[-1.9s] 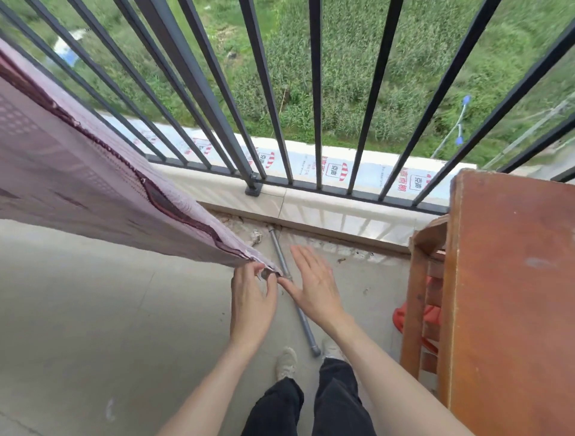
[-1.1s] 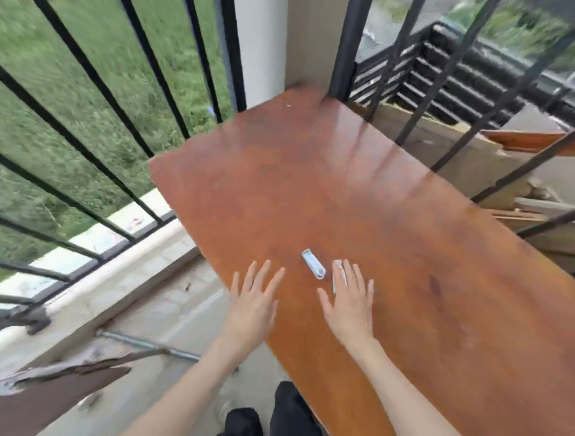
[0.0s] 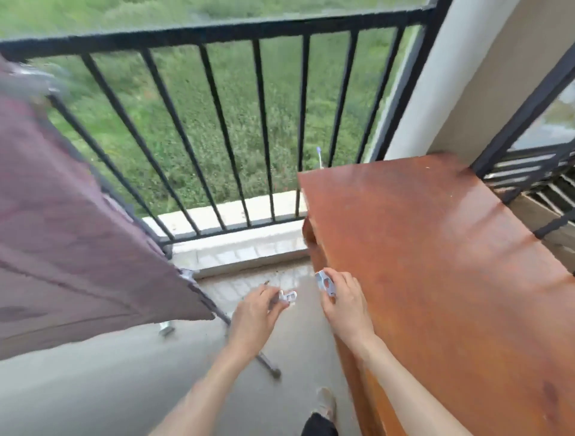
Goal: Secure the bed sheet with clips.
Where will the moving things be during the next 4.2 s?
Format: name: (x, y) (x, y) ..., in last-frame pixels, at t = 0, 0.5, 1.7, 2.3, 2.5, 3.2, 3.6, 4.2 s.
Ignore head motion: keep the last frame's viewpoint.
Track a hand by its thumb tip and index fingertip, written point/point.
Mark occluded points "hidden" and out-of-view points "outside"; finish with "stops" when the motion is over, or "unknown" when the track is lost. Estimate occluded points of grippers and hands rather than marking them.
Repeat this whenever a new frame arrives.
light gray plastic clip: (285, 296) outside hidden hidden hidden hidden hidden hidden
light gray plastic clip: (325, 283) outside hidden hidden hidden hidden hidden hidden
left hand: (290, 300)/(281, 298) outside unknown
right hand: (326, 292)/(325, 271) outside unknown

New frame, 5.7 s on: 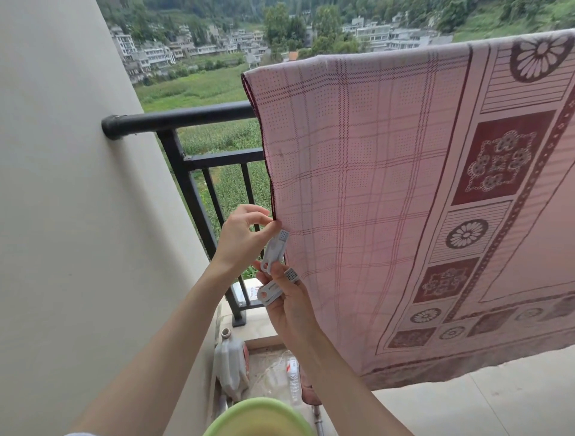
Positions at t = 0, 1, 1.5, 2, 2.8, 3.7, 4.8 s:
light gray plastic clip: (278, 287) (329, 328) (328, 344) (325, 363) (306, 354) (294, 350) (292, 339)
left hand: (284, 221)/(278, 226) (307, 291)/(306, 282) (301, 292)/(292, 294) (300, 324)/(292, 323) (295, 324)/(291, 326) (296, 323)/(290, 329) (295, 344)/(288, 337)
right hand: (272, 265)/(269, 249) (318, 310)/(314, 306) (315, 327)/(317, 331) (318, 345)/(318, 350) (301, 369)/(302, 366) (288, 361)/(285, 360) (318, 348)/(321, 341)

